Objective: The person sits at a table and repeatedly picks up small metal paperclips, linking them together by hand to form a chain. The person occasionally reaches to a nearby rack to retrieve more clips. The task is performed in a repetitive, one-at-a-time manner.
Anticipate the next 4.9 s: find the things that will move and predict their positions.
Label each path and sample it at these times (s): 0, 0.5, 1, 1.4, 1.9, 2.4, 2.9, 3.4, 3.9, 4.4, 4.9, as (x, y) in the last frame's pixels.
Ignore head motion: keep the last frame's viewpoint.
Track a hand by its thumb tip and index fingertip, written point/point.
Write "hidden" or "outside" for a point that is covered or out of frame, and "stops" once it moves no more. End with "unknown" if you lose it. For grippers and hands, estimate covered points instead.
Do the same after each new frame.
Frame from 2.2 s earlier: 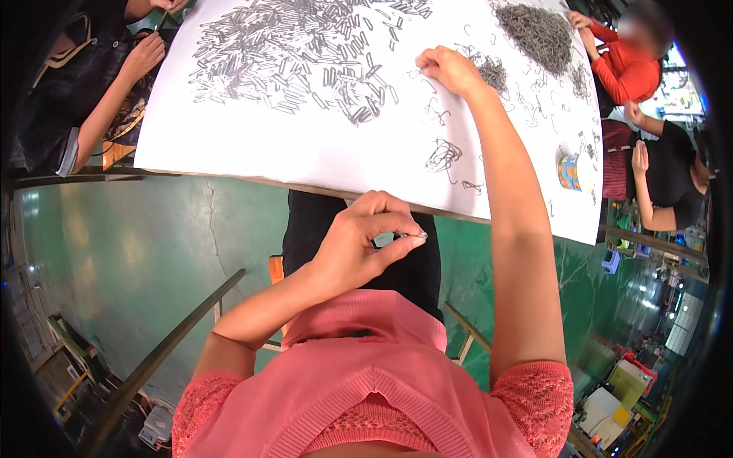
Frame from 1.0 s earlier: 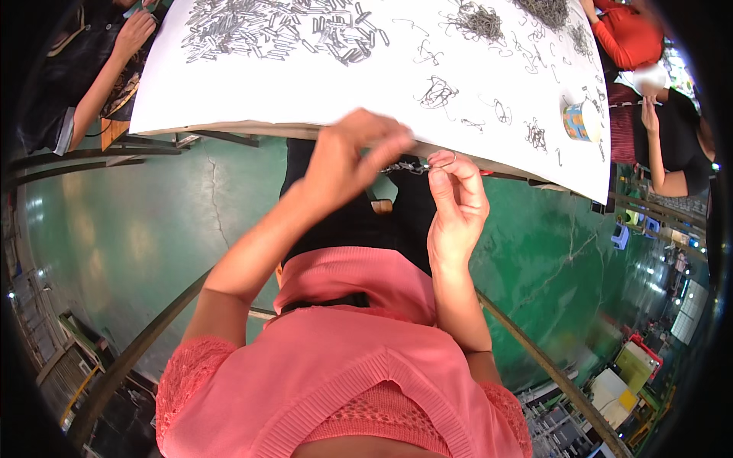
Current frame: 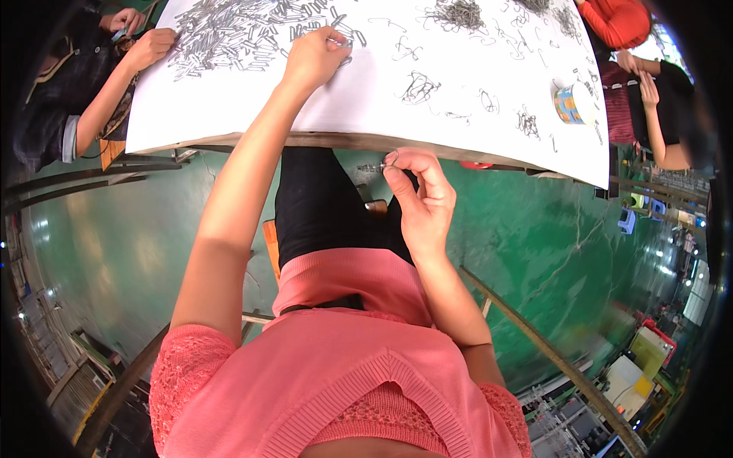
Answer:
metal link chain: (370, 168) (377, 166) (399, 166) (384, 156) (379, 157) (379, 155) (381, 148) (379, 154) (380, 153) stops
oblong metal clip: (340, 44) (392, 130) hidden hidden hidden hidden hidden hidden hidden hidden hidden
curved wire hook: (386, 23) (386, 23) (386, 23) (386, 23) (385, 22) (524, 123) (499, 98) hidden hidden hidden hidden
left hand: (350, 54)/(343, 46) (388, 142)/(389, 134) (392, 174)/(397, 161) (383, 167)/(385, 157) (376, 164)/(379, 155) (374, 161)/(375, 154) (375, 162)/(377, 152) (375, 161)/(377, 153) (374, 160)/(377, 152) (379, 162)/(380, 153) (380, 163)/(383, 154)
right hand: (385, 171)/(392, 168) (386, 165)/(396, 164) (424, 91)/(427, 86) (401, 32)/(404, 31) (403, 32)/(403, 31) (523, 124)/(527, 126) (502, 105)/(505, 107) (532, 122)/(536, 125) (514, 112)/(517, 113) (430, 53)/(428, 50) (453, 65)/(457, 60)

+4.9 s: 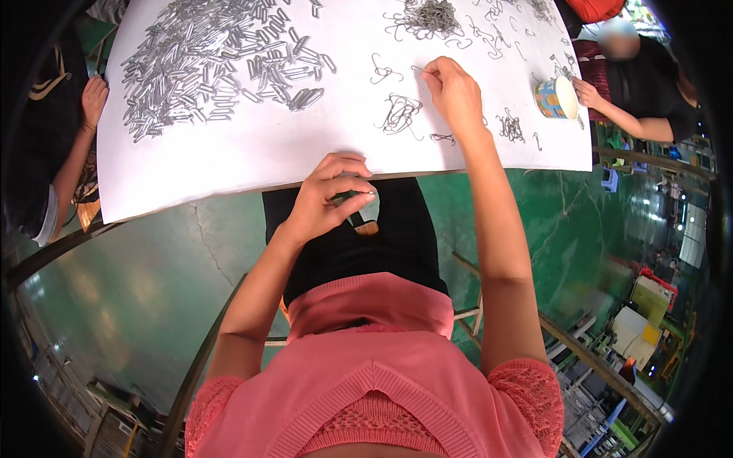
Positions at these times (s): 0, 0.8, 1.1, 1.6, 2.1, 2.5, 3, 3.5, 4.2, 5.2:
metal link chain: (372, 192) (380, 195) (379, 193) (373, 200) (378, 209) (366, 216) (361, 218) (361, 217) (366, 207) (350, 213)
curved wire hook: hidden hidden (381, 74) (386, 207) (397, 203) (387, 209) (375, 205) (368, 206) (373, 195) hidden
oblong metal clip: hidden hidden hidden hidden hidden hidden hidden (310, 98) (370, 179) (376, 202)
left hand: (368, 201)/(370, 192) (376, 200)/(378, 191) (377, 201)/(376, 190) (370, 208)/(371, 192) (357, 190)/(353, 167) (303, 96)/(304, 87) (302, 103)/(301, 97) (308, 101)/(308, 95) (366, 185)/(364, 176) (372, 211)/(369, 204)
right hand: (429, 76)/(432, 70) (368, 61)/(380, 63) (387, 71)/(383, 78) (396, 199)/(390, 198) (397, 208)/(399, 204) (393, 216)/(392, 210) (378, 212)/(375, 206) (372, 212)/(370, 208) (373, 205)/(381, 198) (395, 80)/(395, 78)

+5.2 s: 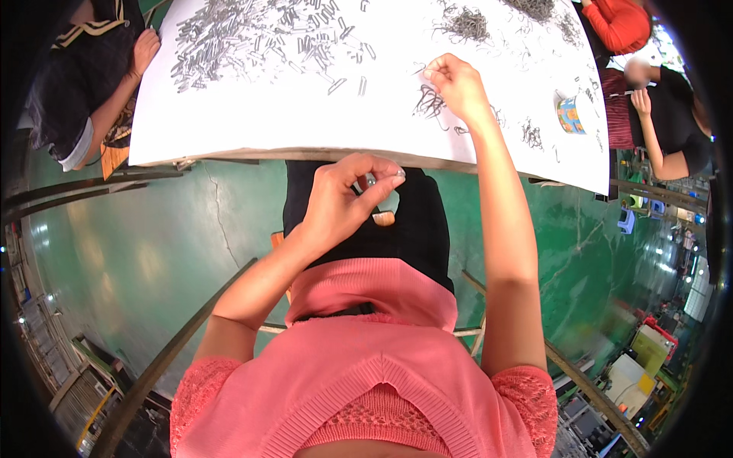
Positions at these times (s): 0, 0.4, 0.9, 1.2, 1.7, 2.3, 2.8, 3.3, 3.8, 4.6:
metal link chain: (373, 180) (389, 173) (384, 179) (384, 179) (388, 180) (413, 147) (397, 145) (398, 156) (391, 168) (397, 161)
curved wire hook: (426, 72) (425, 161) (416, 160) (412, 174) (412, 169) hidden hidden hidden hidden hidden
oblong metal clip: (362, 86) (362, 86) (362, 86) (362, 86) (402, 110) (417, 145) (402, 144) (402, 155) hidden hidden
curved wire hook: hidden (416, 70) (416, 70) (416, 70) (416, 70) (416, 70) (411, 62) (413, 155) (422, 155) (410, 151)
oblong metal clip: (337, 86) (337, 86) (337, 86) (337, 86) (337, 86) (337, 86) (337, 86) (337, 86) (361, 99) (412, 130)
left hand: (395, 180)/(392, 174) (390, 183)/(389, 170) (394, 178)/(396, 161) (357, 97)/(352, 91) (394, 121)/(391, 114) (404, 157)/(404, 149) (393, 155)/(394, 147) (390, 165)/(391, 155) (348, 94)/(349, 84) (402, 139)/(400, 128)
right hand: (430, 75)/(430, 74) (421, 177)/(418, 170) (413, 171)/(417, 167) (408, 179)/(413, 174) (406, 178)/(411, 173) (429, 115)/(427, 105) (418, 66)/(419, 70) (424, 148)/(418, 149) (416, 165)/(422, 161) (407, 162)/(412, 160)

